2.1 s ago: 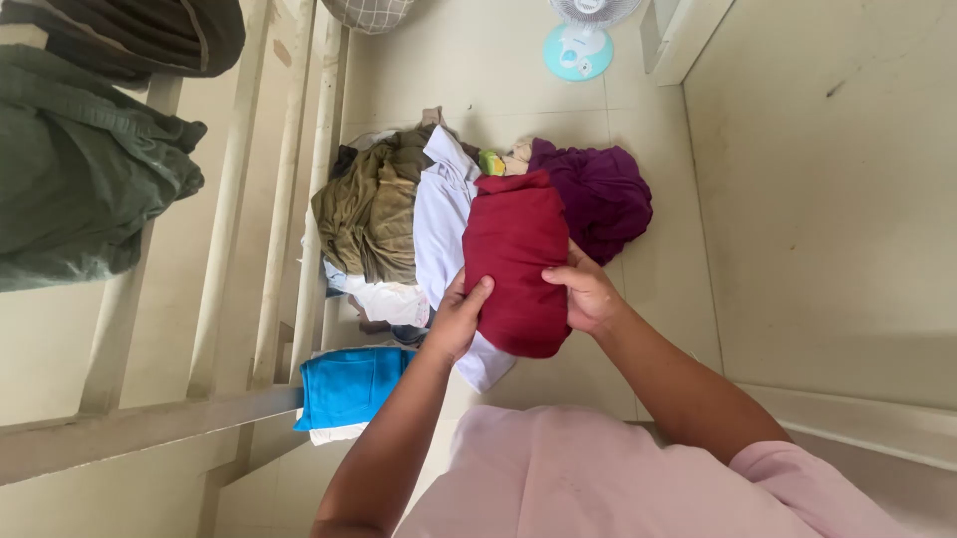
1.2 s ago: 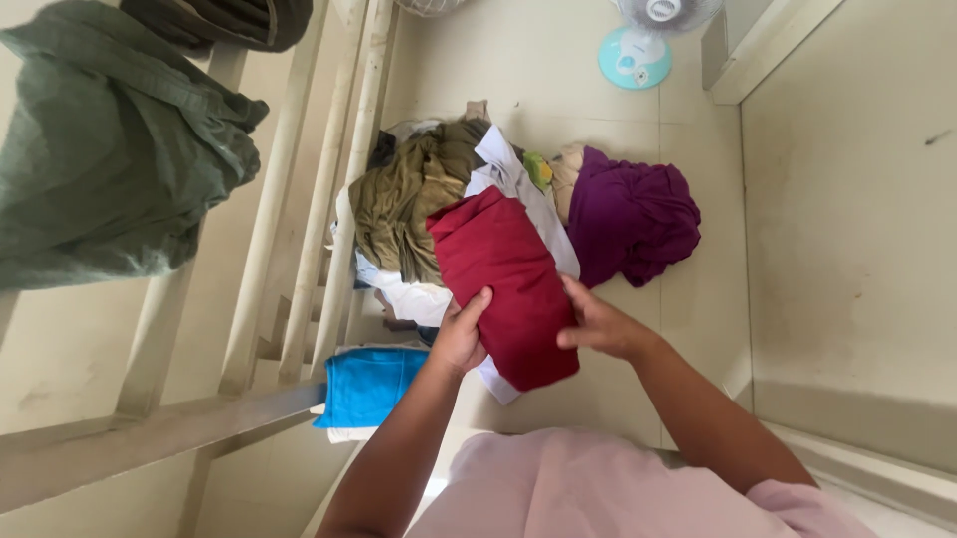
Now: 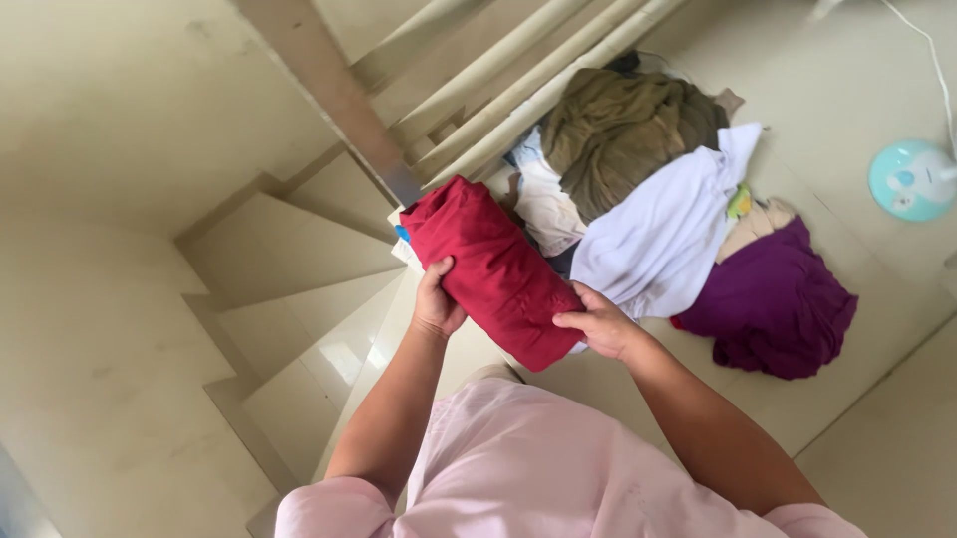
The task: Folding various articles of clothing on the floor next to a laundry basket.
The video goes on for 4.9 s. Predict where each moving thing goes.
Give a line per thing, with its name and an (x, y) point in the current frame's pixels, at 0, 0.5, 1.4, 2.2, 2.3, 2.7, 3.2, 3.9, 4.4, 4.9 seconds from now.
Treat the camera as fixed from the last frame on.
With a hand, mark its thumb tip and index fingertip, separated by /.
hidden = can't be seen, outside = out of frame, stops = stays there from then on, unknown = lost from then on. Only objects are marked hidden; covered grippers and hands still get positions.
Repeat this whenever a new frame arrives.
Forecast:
folded red garment: (492, 271) (449, 259) (442, 234) (477, 224) stops
white collared shirt with badges: (661, 236) (661, 236) (661, 236) (661, 236) (661, 236) (652, 235) (669, 225) (657, 261) (661, 273) (634, 307)
left hand: (450, 259)/(467, 234) (396, 235)/(417, 223) (486, 234)/(459, 199) (569, 249)/(553, 205) (590, 263)/(580, 218) (615, 270)/(601, 225) (659, 305)/(659, 275) (704, 293)/(685, 302) (702, 380)/(688, 373) (662, 281)/(667, 242)
right hand: (556, 319)/(546, 284) (509, 289)/(507, 267) (497, 269)/(499, 262) (571, 287)/(588, 283) (585, 283)/(606, 276) (625, 271)/(633, 269) (666, 274)/(676, 268) (697, 315)/(639, 313) (728, 317)/(709, 310) (661, 369)/(663, 360)

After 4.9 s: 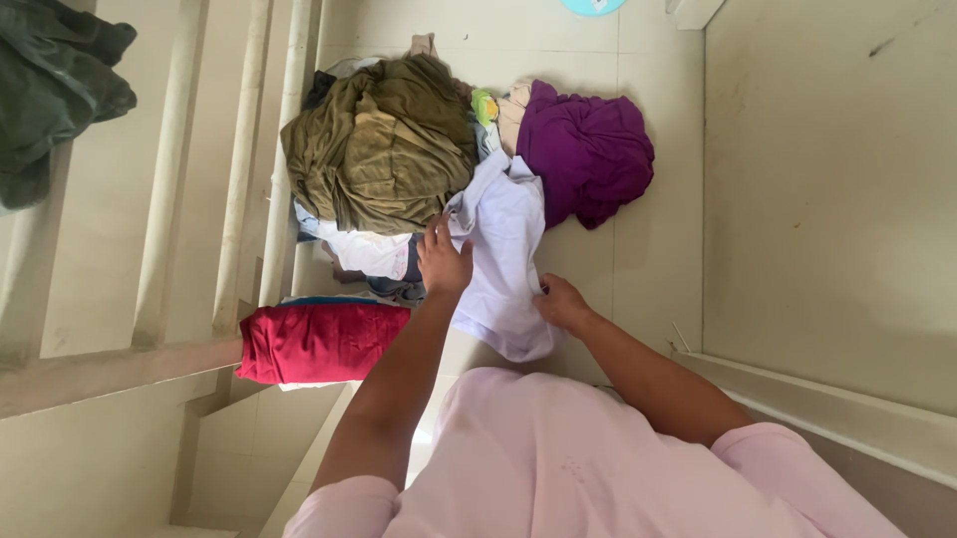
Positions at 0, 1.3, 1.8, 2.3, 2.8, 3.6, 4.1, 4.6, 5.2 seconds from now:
white collared shirt with badges: (499, 254) (518, 296) (508, 296) (508, 280) (491, 255) (495, 238) (467, 204) (472, 239) (510, 242)
left hand: (473, 242)/(445, 214) (490, 254)/(508, 242) (504, 280)/(483, 253) (482, 253)/(464, 248) (468, 252)/(459, 233) (418, 250)/(426, 238) (487, 235)/(473, 210) (489, 246)/(459, 201) (528, 285)/(514, 229)
right hand: (535, 299)/(533, 288) (514, 268)/(502, 236) (520, 276)/(515, 247) (531, 253)/(550, 236) (549, 215)/(555, 203) (552, 202)/(560, 193) (472, 305)/(476, 270) (504, 265)/(487, 260) (492, 251)/(472, 224)

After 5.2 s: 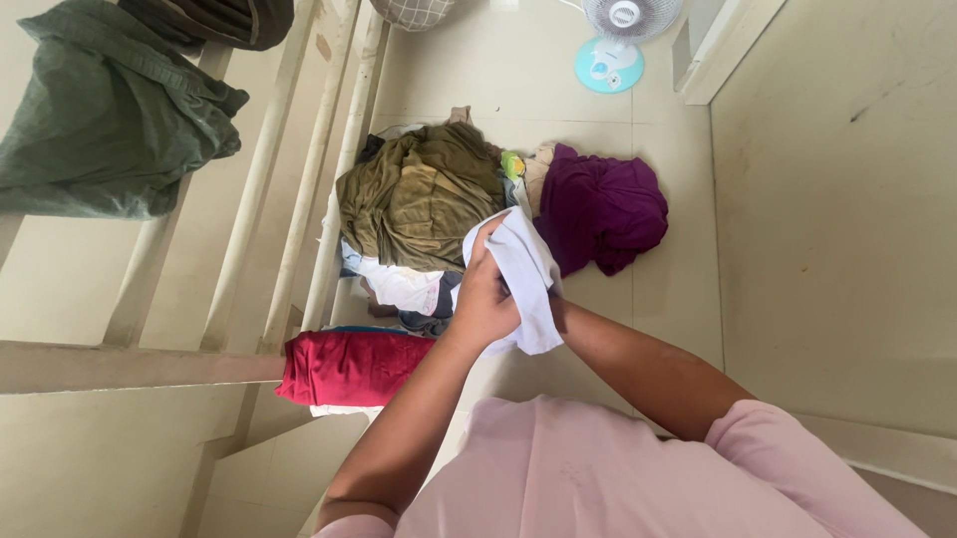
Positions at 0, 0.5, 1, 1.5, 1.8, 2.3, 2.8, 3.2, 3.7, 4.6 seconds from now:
white collared shirt with badges: (525, 279) (530, 297) (505, 290) (509, 264) (502, 278) (510, 322) (522, 350) (561, 362) (525, 338) (505, 277)
left hand: (537, 281)/(525, 231) (541, 288)/(531, 241) (474, 258)/(440, 216) (433, 237)/(403, 209) (462, 258)/(432, 210) (492, 333)/(505, 289) (519, 366)/(541, 328) (549, 405)/(595, 371) (506, 362)/(526, 321) (430, 268)/(436, 236)
right hand: (507, 272)/(490, 249) (502, 293)/(487, 267) (521, 313)/(500, 278) (642, 252)/(648, 235) (642, 253)/(645, 242) (532, 269)/(513, 245) (503, 344)/(482, 322) (499, 322)/(478, 299) (504, 292)/(483, 271) (676, 225)/(681, 213)

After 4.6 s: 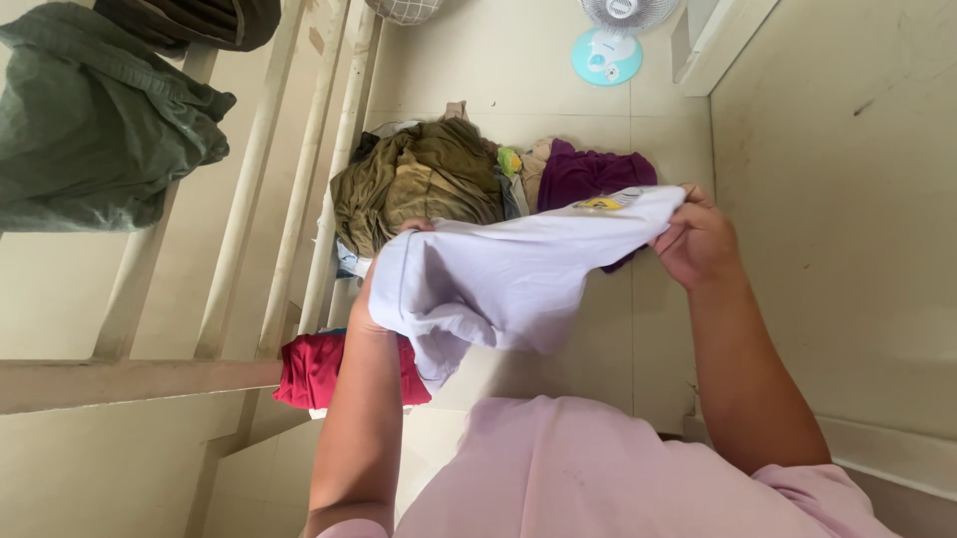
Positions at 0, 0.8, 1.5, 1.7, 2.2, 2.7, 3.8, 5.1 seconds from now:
white collared shirt with badges: (501, 276) (504, 261) (507, 254) (522, 256) (511, 272) (507, 278) (520, 270) (509, 256)
left hand: (424, 269)/(431, 237) (478, 259)/(482, 216) (478, 226)/(460, 208) (494, 247)/(473, 208) (457, 248)/(479, 218) (456, 285)/(476, 239) (488, 216)/(468, 210) (500, 243)/(493, 197)
right hand: (672, 220)/(678, 208) (505, 278)/(516, 215) (549, 214)/(552, 202) (570, 197)/(574, 193) (575, 211)/(554, 199) (551, 229)/(555, 215) (546, 242)/(558, 218) (500, 236)/(512, 193)

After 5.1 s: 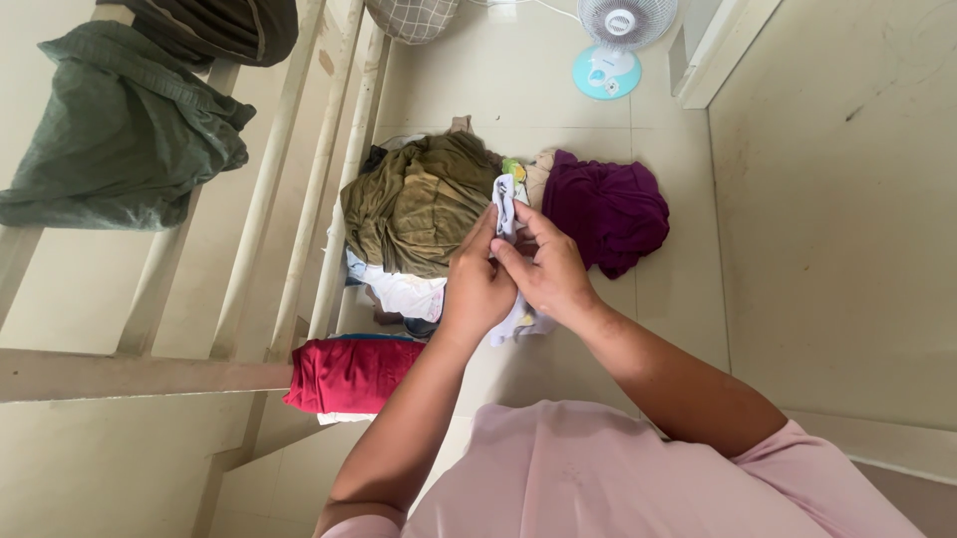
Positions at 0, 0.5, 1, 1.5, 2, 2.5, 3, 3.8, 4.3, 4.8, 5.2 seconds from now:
white collared shirt with badges: (508, 262) (502, 293) (525, 321) (490, 308) (460, 285) (490, 290) (481, 293) (474, 302) (453, 307) (442, 318) (452, 347)
left hand: (499, 249)/(493, 204) (502, 244)/(464, 197) (523, 281)/(509, 269) (464, 266)/(449, 258) (420, 238)/(401, 231) (400, 234)/(382, 233) (386, 243)/(371, 242) (384, 269)/(368, 263) (363, 270)/(345, 261) (338, 300)/(323, 285) (355, 333)/(359, 310)
right hand: (499, 242)/(511, 201) (516, 240)/(513, 220) (528, 290)/(525, 242) (526, 325)/(538, 279) (515, 322)/(517, 296) (621, 274)/(603, 268) (633, 279)/(582, 287) (623, 275)/(617, 276) (598, 333)/(580, 302) (540, 329)/(523, 318) (506, 309)/(496, 309)

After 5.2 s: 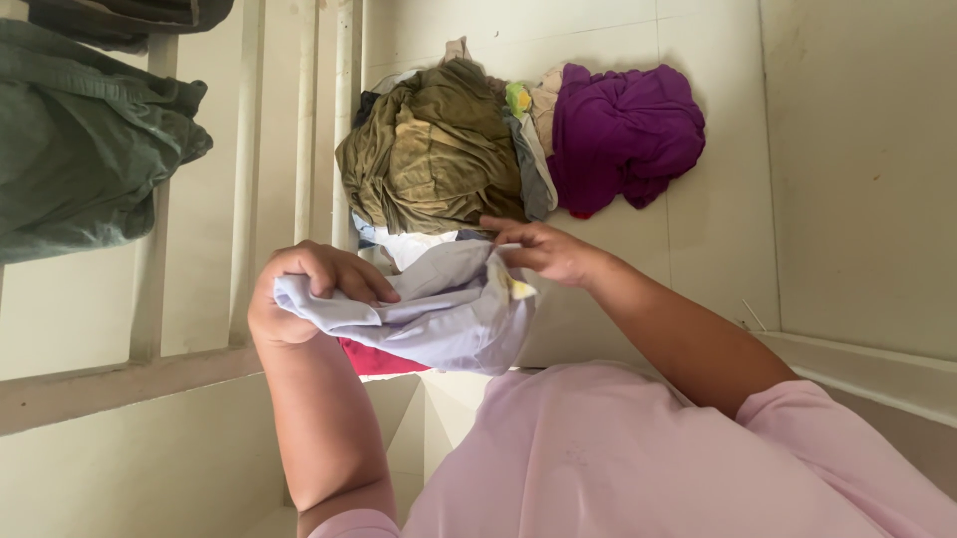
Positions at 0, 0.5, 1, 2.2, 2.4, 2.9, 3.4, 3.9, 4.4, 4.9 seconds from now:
white collared shirt with badges: (441, 311) (445, 281) (473, 250) (480, 263) (508, 267) (551, 273) (562, 284) (558, 334) (614, 417) (559, 409)
left hand: (319, 320)/(322, 293) (295, 318)/(289, 292) (349, 265)/(329, 259) (366, 250)/(351, 250) (368, 262)/(351, 259) (387, 272)/(372, 267) (401, 298)/(381, 287) (410, 356)/(387, 336) (401, 508)/(393, 475) (389, 467)/(415, 453)
right hand: (504, 257)/(493, 258) (555, 234)/(545, 231) (626, 205)/(619, 200) (657, 190)/(654, 178) (692, 191)/(671, 186) (709, 165)/(675, 157) (723, 174)/(688, 158) (792, 250)/(776, 259) (785, 277)/(772, 299) (630, 210)/(612, 221)

